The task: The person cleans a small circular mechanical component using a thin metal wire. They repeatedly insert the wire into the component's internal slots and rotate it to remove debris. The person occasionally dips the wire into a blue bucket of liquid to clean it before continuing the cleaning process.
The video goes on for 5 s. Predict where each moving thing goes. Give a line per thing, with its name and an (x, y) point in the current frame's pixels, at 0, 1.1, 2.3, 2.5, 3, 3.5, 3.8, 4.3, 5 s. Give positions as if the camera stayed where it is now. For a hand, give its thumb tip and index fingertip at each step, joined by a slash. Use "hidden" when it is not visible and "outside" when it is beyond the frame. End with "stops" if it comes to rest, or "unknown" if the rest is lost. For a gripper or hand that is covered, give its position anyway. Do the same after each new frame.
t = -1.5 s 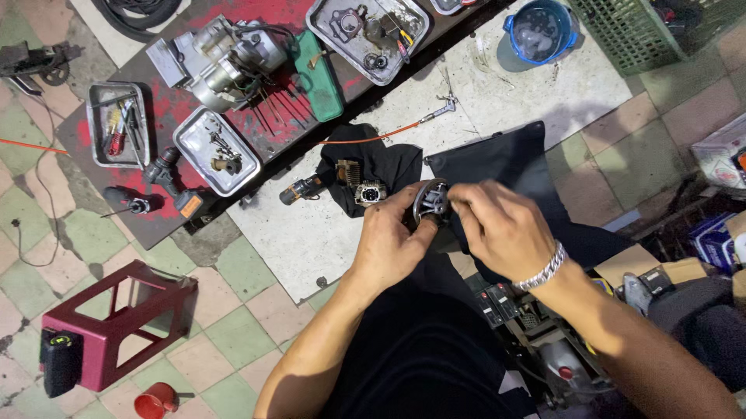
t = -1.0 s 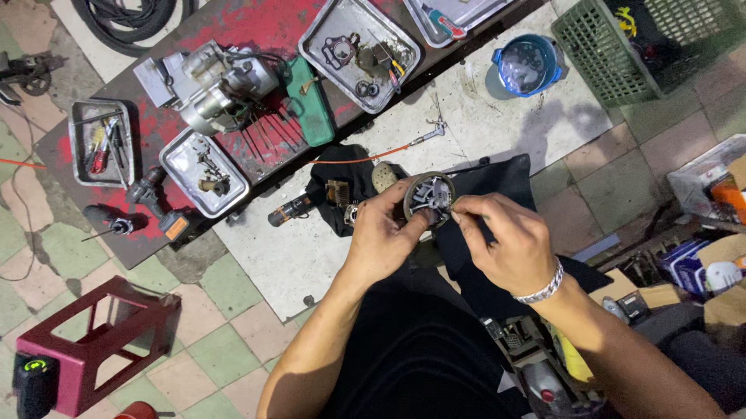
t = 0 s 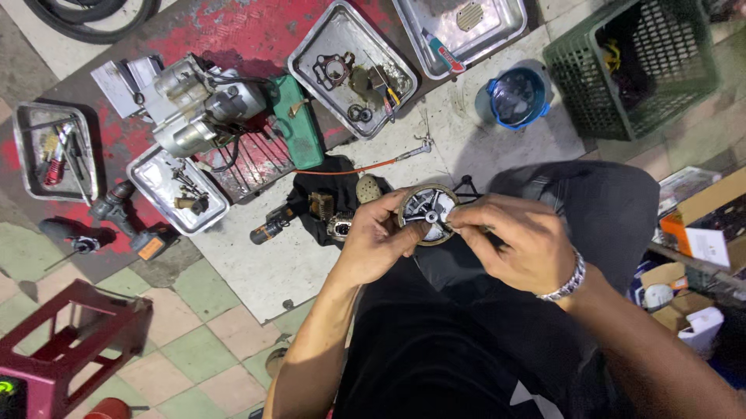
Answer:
round metal component with slots: (429, 215) (427, 194) (429, 194) (425, 193) (426, 194) (428, 193) (428, 186) stops
thin metal wire: (449, 226) (439, 203) hidden hidden hidden (439, 185) (437, 186) (438, 184) (440, 180)
left hand: (429, 230)/(433, 195) (421, 206)/(431, 180) (428, 198)/(429, 199) (428, 197)/(430, 193) (428, 198)/(430, 200) (429, 199)/(434, 194) (427, 196)/(429, 191) (428, 194)/(433, 180) (427, 194)/(432, 179)
right hand: (459, 225)/(458, 215) (449, 205)/(442, 197) (441, 188)/(436, 186) (443, 198)/(438, 193) (441, 197)/(437, 191) (447, 191)/(448, 188) (445, 193)/(447, 187) (443, 190)/(449, 191) (443, 186)/(447, 188)

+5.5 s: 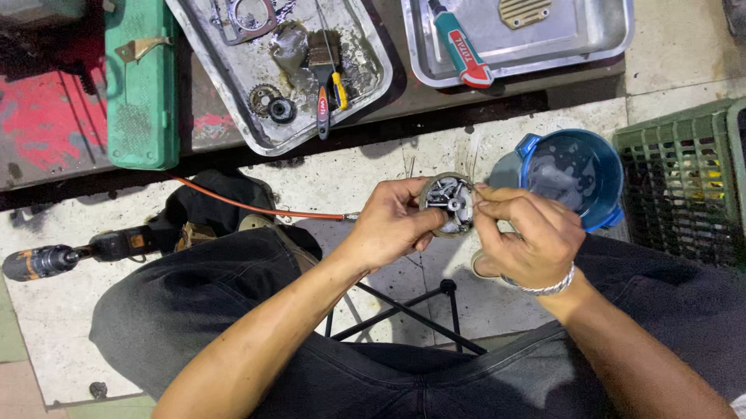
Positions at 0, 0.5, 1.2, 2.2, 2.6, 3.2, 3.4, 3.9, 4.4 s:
round metal component with slots: (449, 205) (451, 196) (448, 201) (446, 193) (448, 194) (444, 198) (445, 199) (445, 213) (448, 189)
thin metal wire: (473, 190) (475, 186) (497, 193) (463, 199) (461, 197) (464, 202) (464, 204) (466, 208) (497, 188)
left hand: (443, 219)/(454, 205) (440, 215)/(460, 173) (442, 215)/(448, 204) (438, 209)/(443, 181) (440, 209)/(444, 185) (446, 214)/(441, 188) (440, 214)/(441, 190) (430, 209)/(434, 195) (449, 206)/(444, 169)
right hand: (478, 204)/(488, 206) (479, 197)/(494, 194) (475, 196)/(489, 182) (473, 204)/(482, 202) (468, 201)/(485, 201) (458, 211)/(470, 204) (464, 211)/(473, 209) (471, 203)/(493, 195) (482, 189)/(518, 188)

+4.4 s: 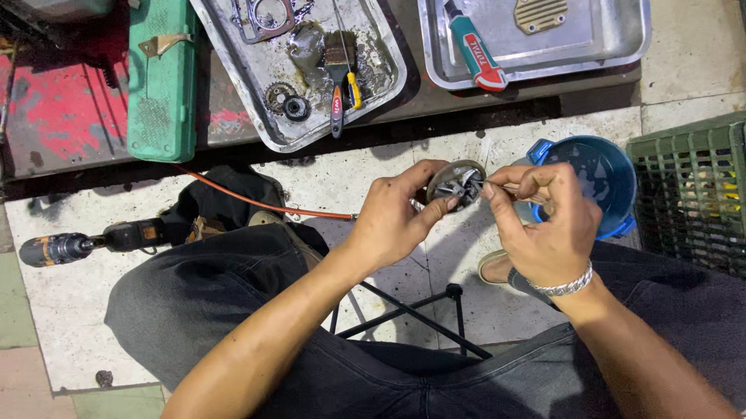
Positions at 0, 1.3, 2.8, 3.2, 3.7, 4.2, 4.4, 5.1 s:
thin metal wire: (504, 186) (483, 189) (490, 196) (481, 200) (480, 202) (476, 207) (477, 210) (468, 216)
left hand: (456, 203)/(452, 167) (438, 201)/(451, 173) (437, 196)/(441, 171) (439, 200)/(444, 172) (442, 204)/(449, 185) (442, 210)/(454, 181) (438, 211)/(451, 180) (436, 203)/(440, 176)
right hand: (489, 187)/(525, 187) (479, 193)/(505, 197) (479, 196)/(509, 209) (472, 201)/(500, 208) (469, 202)/(496, 209) (468, 205)/(496, 214) (468, 210)/(492, 216) (461, 217)/(485, 228)

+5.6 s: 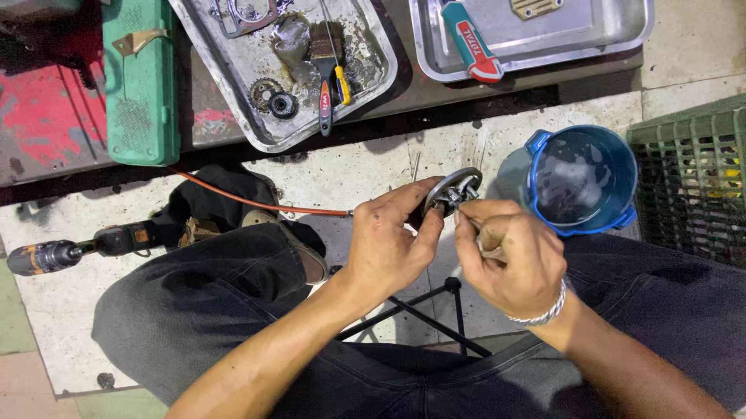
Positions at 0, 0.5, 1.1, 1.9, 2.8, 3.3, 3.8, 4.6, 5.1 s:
thin metal wire: (466, 216) (467, 219) (470, 222) (483, 212) (490, 213) (484, 203) stops
right hand: (458, 214)/(488, 230) (458, 217)/(490, 228) (471, 223)/(502, 236) (471, 209)/(508, 224) (479, 211)/(513, 224) (479, 199)/(507, 210) (480, 218)/(497, 204) (474, 198)/(496, 199) (478, 203)/(496, 191)

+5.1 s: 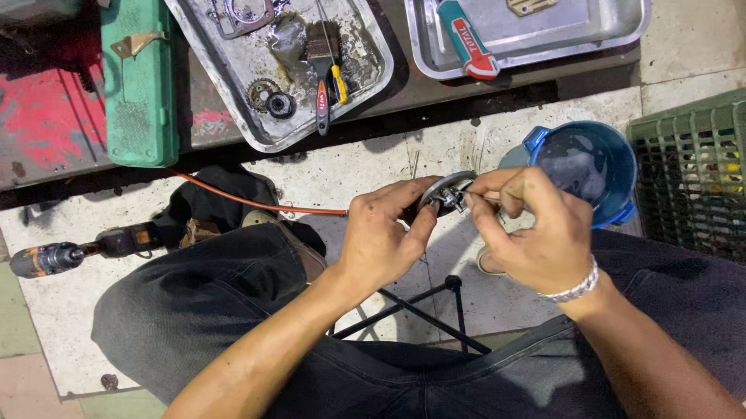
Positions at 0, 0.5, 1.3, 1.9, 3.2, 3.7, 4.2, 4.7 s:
round metal component with slots: (446, 194) (447, 194) (445, 194) (448, 201) (467, 223) (463, 224) (460, 216) (460, 215)
thin metal wire: (480, 199) (481, 202) (468, 202) (504, 196) (398, 185) (402, 193) (424, 210) (435, 213)
left hand: (431, 207)/(440, 178) (432, 206)/(439, 182) (429, 211)/(433, 182) (436, 214)/(443, 162) (417, 193)/(425, 199) (427, 212)/(436, 205) (421, 215)/(420, 202) (423, 220)/(425, 210)
right hand: (474, 200)/(491, 188) (476, 203)/(498, 198) (467, 203)/(485, 198) (475, 186)/(500, 174) (450, 252)/(454, 192) (447, 267)/(450, 192) (444, 252)/(454, 181) (445, 255)/(464, 175)

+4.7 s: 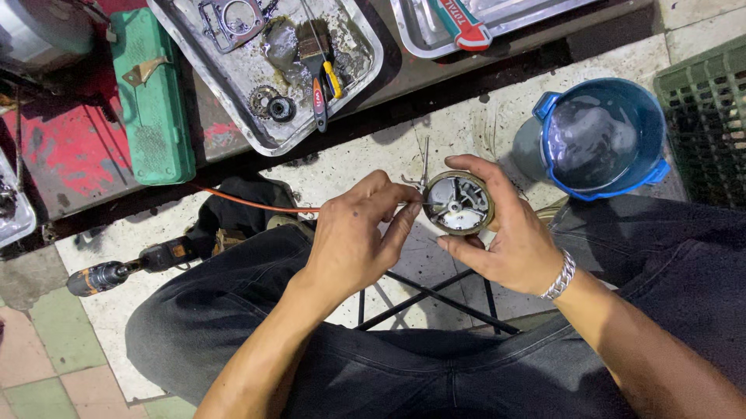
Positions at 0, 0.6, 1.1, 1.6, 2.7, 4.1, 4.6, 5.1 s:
round metal component with slots: (457, 204) (455, 207) (455, 203) (459, 201) (454, 221) (468, 213) stops
thin metal wire: (427, 204) (437, 241) (443, 234) (440, 229) (430, 238) hidden hidden (452, 225)
left hand: (414, 212)/(416, 202) (427, 246)/(417, 238) (437, 248)/(439, 237) (433, 239)/(433, 230) (435, 252)/(436, 255) (449, 210)/(452, 199) (450, 214)/(450, 205) (442, 229)/(442, 206)
right hand: (445, 245)/(457, 162) (450, 243)/(455, 171) (454, 233)/(469, 173) (452, 234)/(481, 166) (462, 269)/(452, 182) (508, 179)/(452, 202) (504, 181)/(447, 186) (502, 178)/(446, 200)

